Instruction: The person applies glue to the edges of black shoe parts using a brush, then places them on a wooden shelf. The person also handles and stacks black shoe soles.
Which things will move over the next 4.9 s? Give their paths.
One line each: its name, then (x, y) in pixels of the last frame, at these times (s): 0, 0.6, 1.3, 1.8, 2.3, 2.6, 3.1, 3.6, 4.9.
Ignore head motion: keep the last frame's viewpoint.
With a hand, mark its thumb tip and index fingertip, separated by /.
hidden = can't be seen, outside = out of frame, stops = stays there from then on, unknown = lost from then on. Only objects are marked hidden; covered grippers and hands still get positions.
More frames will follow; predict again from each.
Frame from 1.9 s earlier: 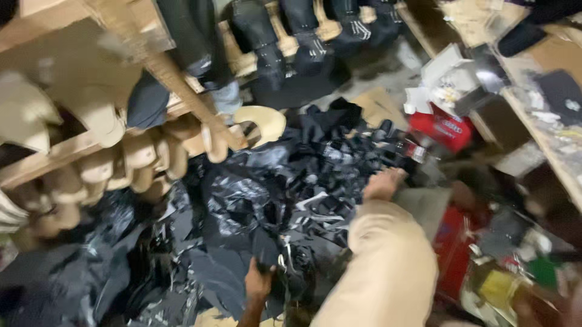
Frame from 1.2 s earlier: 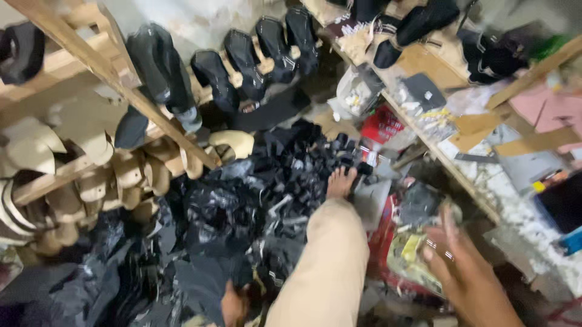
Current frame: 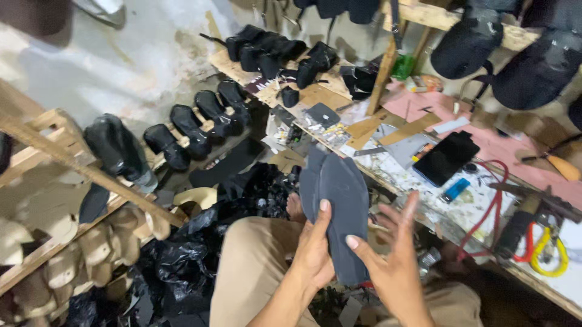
first stack of black soles: (336, 209) (363, 168) (350, 159) (346, 157) (382, 152) (379, 154) (385, 143) (389, 151) hidden
black shoe sole: hidden hidden (395, 144) (380, 140) hidden hidden hidden hidden hidden
black shoe sole: hidden hidden hidden hidden hidden (431, 157) (439, 144) (439, 144) hidden
left hand: (324, 202)/(353, 203) (351, 163)/(358, 161) (339, 140)/(358, 142) (337, 139)/(356, 141) (368, 139)/(382, 138) (377, 144)/(380, 139) (375, 144)/(380, 131) (382, 147)/(389, 141) (197, 267)/(196, 264)
right hand: (355, 238)/(419, 194) (383, 185)/(440, 156) (397, 146)/(437, 124) (412, 146)/(443, 123) (428, 153)/(450, 132) (436, 164)/(481, 144) (396, 173)/(436, 147) (414, 178)/(456, 156) unknown

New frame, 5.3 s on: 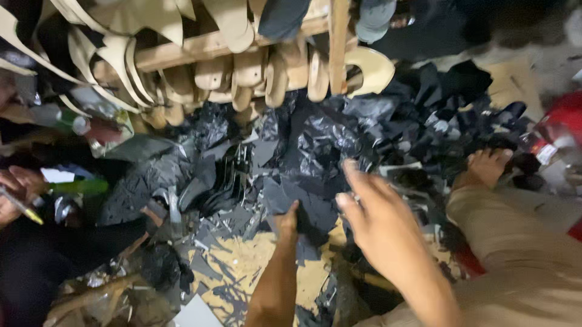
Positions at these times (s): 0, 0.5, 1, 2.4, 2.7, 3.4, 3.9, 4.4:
second stack of black soles: (300, 209) (300, 210) (314, 240) outside outside outside outside outside
left hand: (298, 194)/(272, 199) (296, 199)/(278, 196) (304, 209)/(306, 183) outside outside outside outside outside
right hand: (344, 201)/(351, 166) (329, 206)/(334, 175) (329, 217)/(415, 140) outside outside outside outside outside

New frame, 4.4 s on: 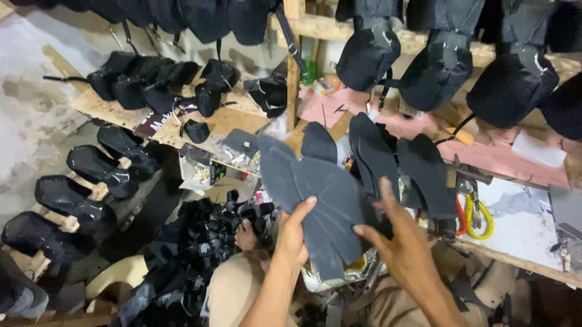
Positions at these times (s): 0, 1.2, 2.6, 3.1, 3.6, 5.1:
second stack of black soles: (318, 207) (318, 201) (313, 196) (310, 190) (266, 194) (300, 194)
black shoe sole: hidden hidden hidden (352, 179) (337, 149) (317, 151)
left hand: (313, 201)/(312, 186) (322, 195)/(319, 179) (318, 191)/(318, 180) (298, 181)/(314, 171) (258, 185)/(259, 176) (309, 204)/(295, 178)
right hand: (359, 232)/(388, 179) (373, 212)/(407, 169) (367, 212)/(392, 168) (381, 206)/(415, 164) (355, 168)/(376, 135) (321, 205)/(339, 156)

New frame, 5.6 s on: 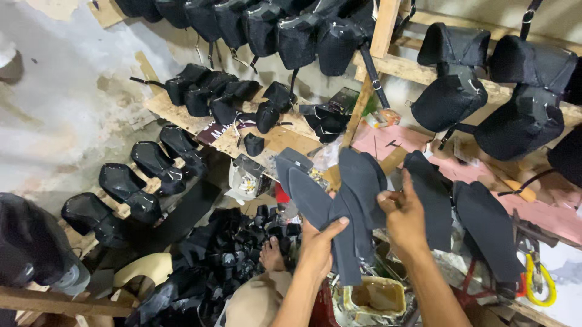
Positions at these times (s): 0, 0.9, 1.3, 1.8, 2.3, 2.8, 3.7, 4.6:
second stack of black soles: (329, 218) (324, 216) (320, 213) (320, 208) (330, 205) (345, 209) (373, 208) hidden
black shoe sole: (362, 184) (378, 179) hidden hidden hidden hidden hidden hidden
black shoe sole: hidden hidden hidden (354, 200) (443, 195) (487, 226) (487, 226) hidden
left hand: (345, 222)/(328, 195) (324, 213)/(319, 199) (312, 207)/(332, 197) (312, 208)/(329, 200) (327, 215)/(331, 206) (339, 217)/(338, 202) (361, 234)/(362, 219) outside
right hand: (382, 197)/(407, 170) (389, 193)/(416, 160) (379, 188)/(417, 156) (365, 231)/(394, 193) (446, 213)/(480, 183) (477, 242)/(503, 205) (388, 246)/(425, 207) (305, 228)/(294, 202)

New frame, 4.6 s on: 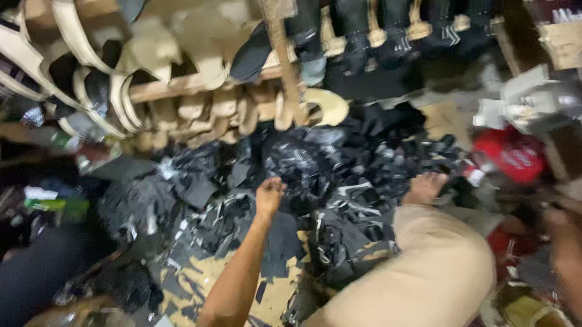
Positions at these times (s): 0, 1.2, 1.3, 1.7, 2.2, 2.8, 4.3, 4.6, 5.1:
third stack of black soles: (277, 243) (259, 252) (247, 255) (306, 193) (492, 210) outside (553, 264) outside outside
left hand: (281, 177)/(284, 174) (258, 242)/(250, 240) (248, 255)/(243, 252) (308, 201)/(305, 169) (441, 170)/(501, 188) (577, 241)/outside (563, 253)/(567, 241) outside outside
right hand: (532, 215)/(557, 181) (316, 205)/(314, 178) (313, 203)/(315, 173) (309, 193)/(387, 135) (499, 201)/outside outside outside outside outside

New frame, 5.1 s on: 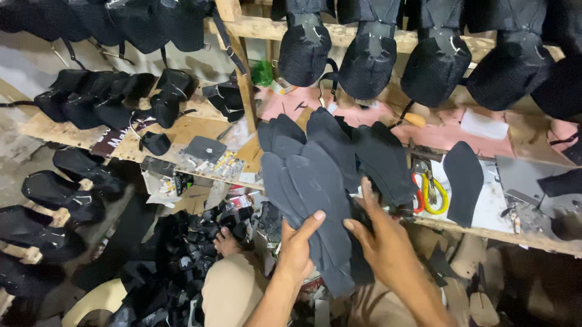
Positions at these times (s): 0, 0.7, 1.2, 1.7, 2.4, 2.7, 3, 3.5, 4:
third stack of black soles: (314, 213) (258, 209) (261, 212) (294, 215) (316, 220) (323, 214) (298, 210) (311, 215) (295, 211)
black shoe sole: hidden hidden (306, 173) (475, 174) (474, 169) hidden hidden hidden hidden
black shoe sole: hidden hidden hidden hidden (427, 195) (466, 183) stops
black shoe sole: hidden hidden hidden hidden hidden hidden hidden (436, 159) (422, 155)
left hand: (320, 216)/(313, 197) (249, 207)/(246, 193) (255, 205)/(253, 193) (293, 215)/(290, 199) (299, 214)/(309, 203) (312, 210)/(316, 197) (303, 212)/(302, 195) (300, 210)/(304, 199) (304, 215)/(299, 199)
right hand: (349, 227)/(366, 184) (290, 189)/(298, 150) (319, 197)/(346, 152) (489, 193)/(536, 171) (448, 215)/(487, 192) (435, 195)/(448, 168) (325, 235)/(344, 190) (458, 168)/(490, 146) (322, 224)/(342, 183)

